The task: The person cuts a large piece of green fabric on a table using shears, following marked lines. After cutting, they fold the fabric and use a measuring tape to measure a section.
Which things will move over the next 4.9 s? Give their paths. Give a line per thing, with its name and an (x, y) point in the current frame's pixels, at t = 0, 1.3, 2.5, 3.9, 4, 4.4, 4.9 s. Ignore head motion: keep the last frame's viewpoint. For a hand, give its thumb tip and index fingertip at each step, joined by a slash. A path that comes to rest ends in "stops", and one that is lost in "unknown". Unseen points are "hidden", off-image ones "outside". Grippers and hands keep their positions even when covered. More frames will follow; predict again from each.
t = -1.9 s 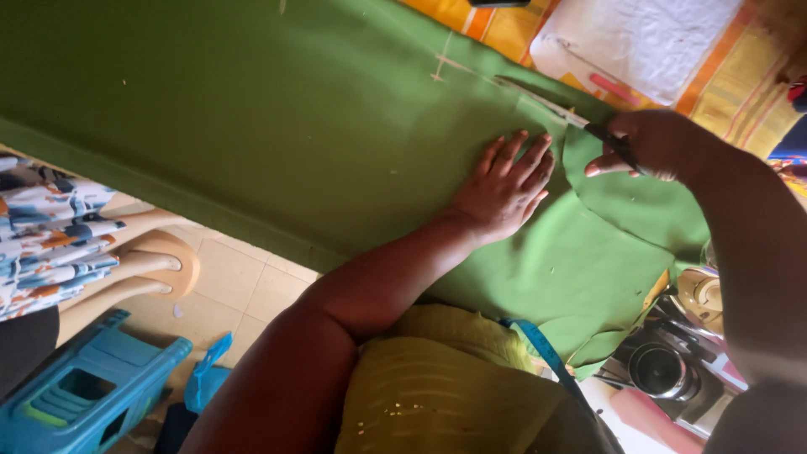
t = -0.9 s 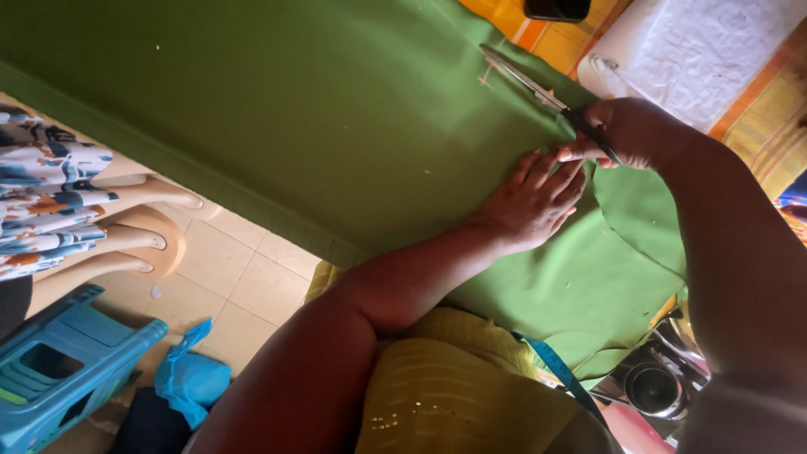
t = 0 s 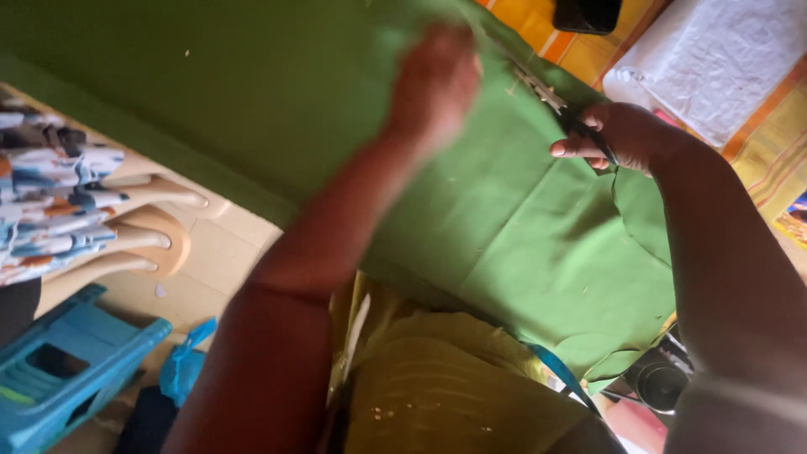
black-handled shears: (555, 103) (526, 75) (472, 29) outside outside (469, 56) (449, 28)
left hand: (480, 82)/(479, 68) (459, 70)/(424, 1) (455, 70)/(424, 4) (453, 70)/(424, 1) (453, 72)/outside (451, 67)/outside (448, 73)/(422, 0)
right hand: (551, 156)/(585, 157) (511, 127)/(552, 119) (456, 87)/(502, 78) (499, 11)/(513, 32) (500, 1)/(502, 35) (476, 99)/(477, 102) (473, 74)/(455, 69)

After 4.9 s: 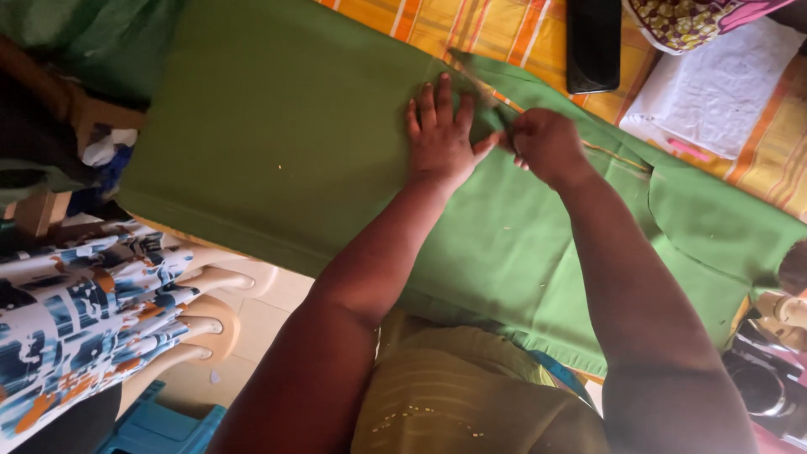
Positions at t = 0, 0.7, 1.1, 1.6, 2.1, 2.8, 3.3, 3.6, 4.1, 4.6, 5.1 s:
black-handled shears: (497, 111) (538, 14) stops
large green fabric piece: (422, 202) (422, 202) (422, 202) (422, 202) (422, 202) (422, 202) (422, 202) (422, 202) (436, 195) (436, 190) (435, 187)
green fabric offcut: (712, 221) (712, 221) (701, 178) (770, 221) (769, 195) (769, 161) stops
left hand: (496, 142)/(467, 93) (499, 138)/(464, 92) (498, 139)/(466, 95) (503, 138)/(470, 93) (499, 141)/(476, 96) (505, 136)/(474, 91) (498, 137)/(475, 90) (496, 135)/(475, 89) (493, 127)/(475, 85) (430, 235)/(415, 201) (353, 315)/(316, 285)
right hand: (526, 143)/(509, 141) (536, 92)/(554, 61) (714, 175)/(724, 175) (800, 230)/outside outside outside (718, 320)/(728, 325) (724, 322)/(740, 328) (725, 324)/(733, 330) (725, 326)/(719, 327) (710, 331)/(707, 323)

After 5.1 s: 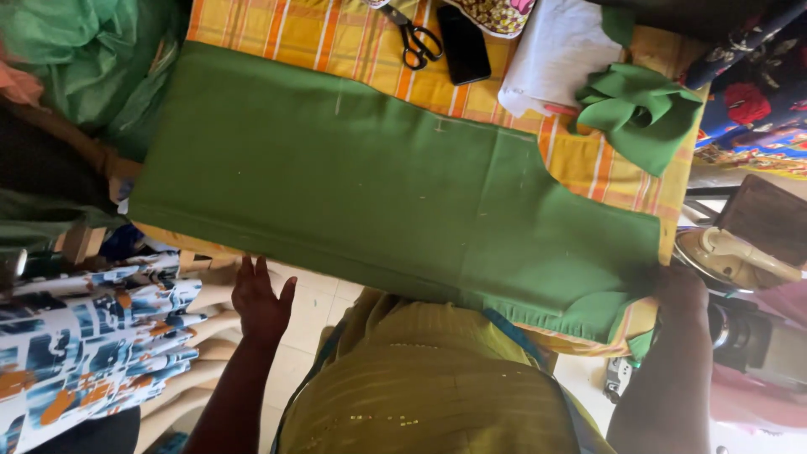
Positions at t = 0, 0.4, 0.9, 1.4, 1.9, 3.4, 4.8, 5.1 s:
large green fabric piece: (391, 195) (393, 194) (390, 196) (355, 182) (347, 182) (329, 174) (331, 174) (364, 176)
left hand: (292, 278)/(261, 255) (374, 213)/(365, 182) (392, 230)/(384, 179) (386, 229)/(380, 181) (384, 228)/(377, 181) (385, 228)/(377, 179) (334, 169)/(317, 131) (376, 175)/(361, 136)
right hand: (658, 285)/(658, 281) (657, 280)/(659, 280) (655, 265)/(660, 269) (507, 204)/(521, 202) (498, 216)/(507, 210) (479, 195)/(491, 205) (505, 200)/(519, 205) (556, 214)/(569, 221)

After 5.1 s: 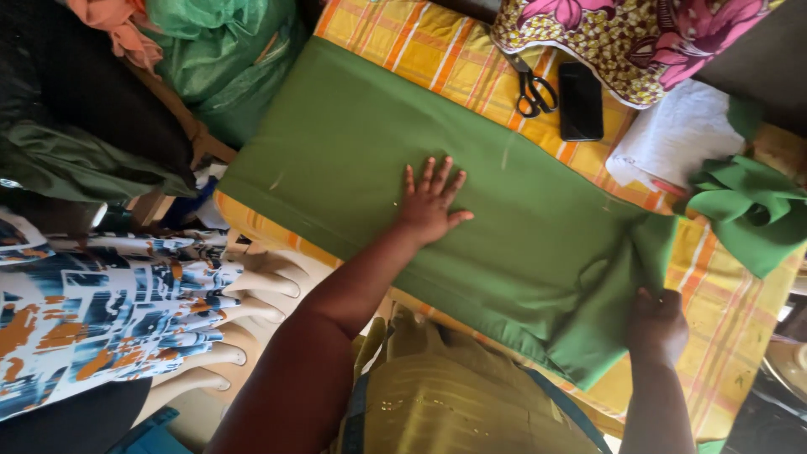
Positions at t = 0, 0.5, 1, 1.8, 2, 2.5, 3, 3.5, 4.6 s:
large green fabric piece: (448, 208) (473, 217) (473, 215) (444, 204) stops
left hand: (471, 214)/(462, 172) (519, 237)/(510, 192) (484, 241)/(476, 198) (242, 202)/(236, 184) (259, 220)/(265, 212) (272, 214)/(273, 221) (260, 195)/(262, 186) (314, 237)/(316, 219) (323, 235)/(322, 221)
right hand: (645, 292)/(656, 301) (688, 320)/(696, 339) (681, 325)/(703, 335) (484, 302)/(523, 294) (482, 303)/(516, 293) (481, 304)/(515, 293) (487, 307)/(521, 293) (426, 249)/(447, 223) (516, 179)/(549, 161)

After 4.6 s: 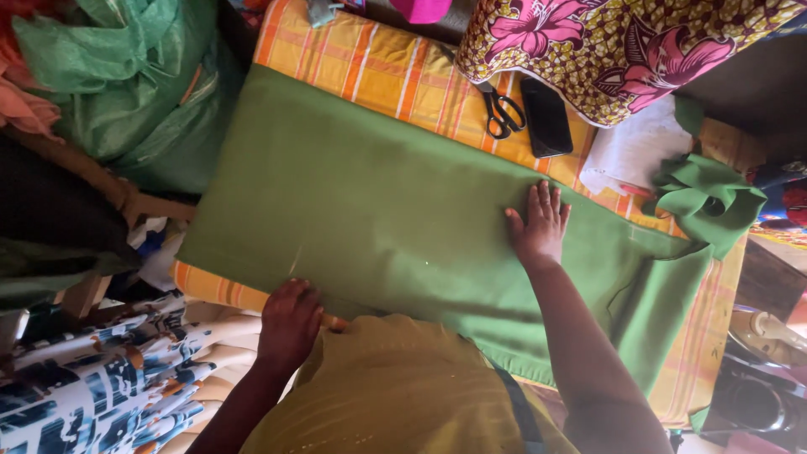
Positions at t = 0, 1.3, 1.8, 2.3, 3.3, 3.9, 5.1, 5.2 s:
large green fabric piece: (429, 227) (429, 227) (429, 227) (429, 227) (426, 237) (424, 241) stops
pink tailor's chalk: (634, 190) (537, 224) (438, 313) (464, 354) (475, 353) (472, 358) stops
right hand: (506, 211)/(533, 188) (532, 239)/(542, 221) (439, 328)/(431, 316) (447, 356)/(449, 353) (454, 344)/(462, 353) (451, 347)/(457, 353) stops

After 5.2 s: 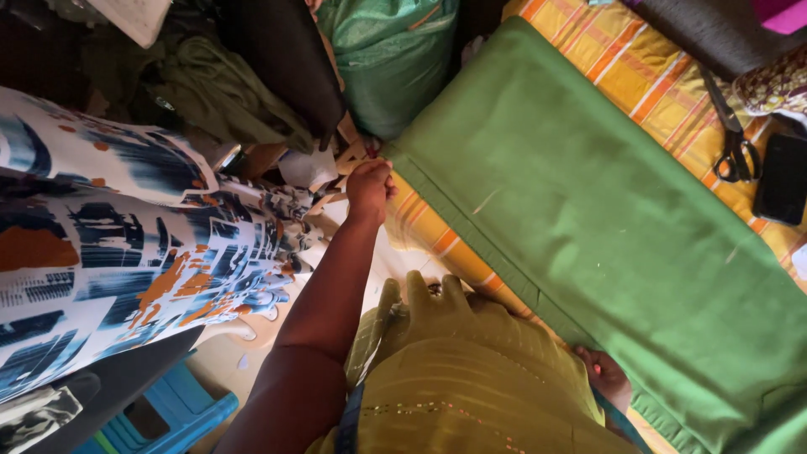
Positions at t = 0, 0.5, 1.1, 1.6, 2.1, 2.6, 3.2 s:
blue measuring tape: (352, 416) (352, 416) (352, 416) (352, 416) (352, 416) (348, 410) (370, 341)
left hand: (389, 165)/(387, 168) (387, 170)/(388, 174) (390, 168)/(386, 169) (452, 224)/(465, 214) (455, 238)/(461, 226) (380, 332)/(382, 334) (429, 272)/(435, 268)

